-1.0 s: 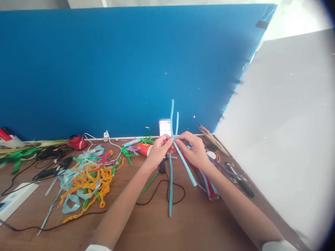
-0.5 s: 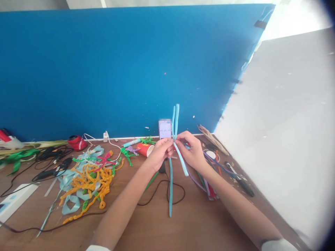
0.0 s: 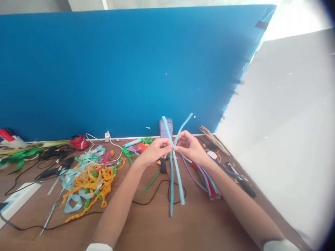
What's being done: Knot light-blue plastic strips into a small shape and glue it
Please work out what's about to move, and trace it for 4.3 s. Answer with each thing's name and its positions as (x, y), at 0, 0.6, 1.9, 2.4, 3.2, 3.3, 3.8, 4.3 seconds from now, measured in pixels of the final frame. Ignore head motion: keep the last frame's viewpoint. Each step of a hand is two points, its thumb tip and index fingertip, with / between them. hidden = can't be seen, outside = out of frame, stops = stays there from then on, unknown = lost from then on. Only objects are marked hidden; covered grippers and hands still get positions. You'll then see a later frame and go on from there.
knotted light-blue strips: (174, 146) (171, 148) (176, 138) (174, 139) (177, 138) (177, 137) (175, 140) (176, 144)
left hand: (176, 147)/(171, 151) (174, 147)/(172, 154) (178, 141)/(178, 141) (175, 140)/(175, 144) (176, 140)/(175, 140) (176, 140)/(175, 140) (174, 139)/(170, 142) (176, 141)/(172, 144)
right hand: (173, 148)/(177, 142) (172, 149)/(173, 150) (178, 140)/(178, 140) (175, 142)/(176, 140) (180, 138)/(183, 138) (180, 139)/(183, 138) (176, 143)/(179, 139) (176, 147)/(179, 141)

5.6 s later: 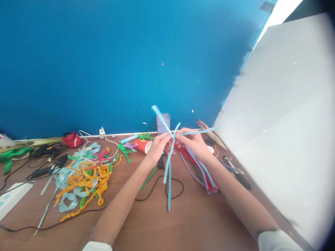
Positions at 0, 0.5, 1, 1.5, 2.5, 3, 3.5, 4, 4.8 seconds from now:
knotted light-blue strips: (174, 136) (169, 136) (157, 131) (169, 134) (174, 136) (175, 140) (171, 137) (172, 134) (162, 139)
left hand: (172, 135)/(173, 142) (170, 132)/(170, 141) (155, 126)/(158, 134) (170, 133)/(170, 133) (176, 140)/(176, 144) (175, 145)/(174, 146) (170, 139)/(173, 138) (168, 147)/(176, 134) (168, 134)/(167, 137)
right hand: (175, 136)/(177, 139) (176, 134)/(175, 141) (178, 130)/(178, 137) (178, 131)/(178, 137) (176, 134)/(178, 139) (175, 136)/(180, 142) (173, 137)/(175, 142) (177, 141)/(173, 141) (170, 145)/(166, 140)

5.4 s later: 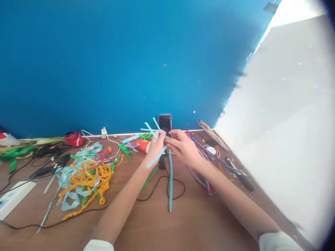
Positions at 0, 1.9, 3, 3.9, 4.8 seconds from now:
knotted light-blue strips: (161, 137) (164, 137) (181, 142) (182, 143) (182, 145)
left hand: (166, 132)/(165, 134) (170, 136)/(167, 136) (179, 147)/(178, 153) (181, 143)/(180, 137) (187, 155)/(185, 159)
right hand: (169, 145)/(164, 142) (170, 142)/(171, 147) (184, 132)/(192, 138) (181, 132)/(188, 141) (179, 134)/(184, 140)

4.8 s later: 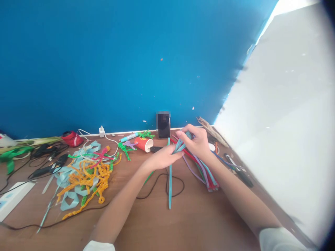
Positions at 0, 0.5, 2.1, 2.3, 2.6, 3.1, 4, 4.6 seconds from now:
knotted light-blue strips: (181, 143) (178, 140) hidden (164, 151) (168, 153) (173, 154) (170, 152) (173, 151)
single light-blue strip: hidden hidden hidden hidden hidden hidden (167, 132) (159, 153)
left hand: (185, 153)/(184, 157) (182, 144)/(182, 146) unknown
right hand: (177, 132)/(182, 138) (183, 128)/(183, 135) (191, 142)/(189, 140) (192, 142)/(190, 140) (189, 145)/(191, 141) unknown

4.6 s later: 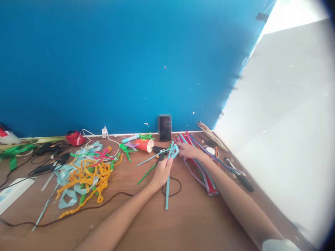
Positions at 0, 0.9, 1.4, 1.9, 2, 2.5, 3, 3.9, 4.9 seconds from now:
knotted light-blue strips: (173, 152) (165, 141) (184, 129) (178, 122) (176, 122) (179, 132) (181, 136) (183, 132) (181, 132)
single light-blue strip: (160, 154) (204, 145) (204, 151) (206, 159) (207, 158) (208, 166) (211, 167) (213, 163) (212, 165)
left hand: (172, 158)/(172, 167) (167, 148)/(167, 161) (180, 139)/(180, 147) (174, 128)/(172, 138) (173, 127)/(170, 140) (177, 133)/(175, 142) (176, 135)/(174, 143) (182, 137)/(180, 146) (180, 133)/(177, 144)
right hand: (176, 152)/(174, 147) (191, 125)/(187, 126) (182, 129)/(180, 136) (181, 130)/(180, 140) (182, 128)/(182, 136) (183, 132)/(183, 138) (187, 134)/(191, 141) (190, 129)/(181, 131) (185, 132)/(177, 132)

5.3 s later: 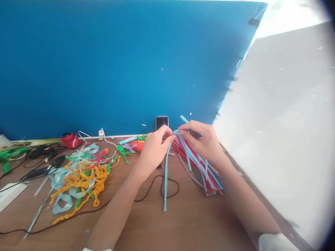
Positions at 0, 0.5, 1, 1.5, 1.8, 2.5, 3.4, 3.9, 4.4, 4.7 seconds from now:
left hand: (175, 136)/(173, 139) (174, 141)/(170, 144) (171, 141)/(178, 138) (174, 135)/(176, 130) (172, 134)/(174, 128) (170, 135)/(172, 124) (174, 135)/(175, 130) (172, 133)/(171, 126) (171, 135)/(174, 134) (172, 134)/(173, 136)
right hand: (181, 132)/(178, 133) (179, 135)/(174, 137) (178, 136)/(174, 138) (182, 135)/(178, 137) (182, 137)/(179, 139) (177, 134)/(173, 133) (178, 134)/(176, 136) (178, 134)/(178, 138) (180, 132)/(177, 133) (181, 133)/(177, 136)

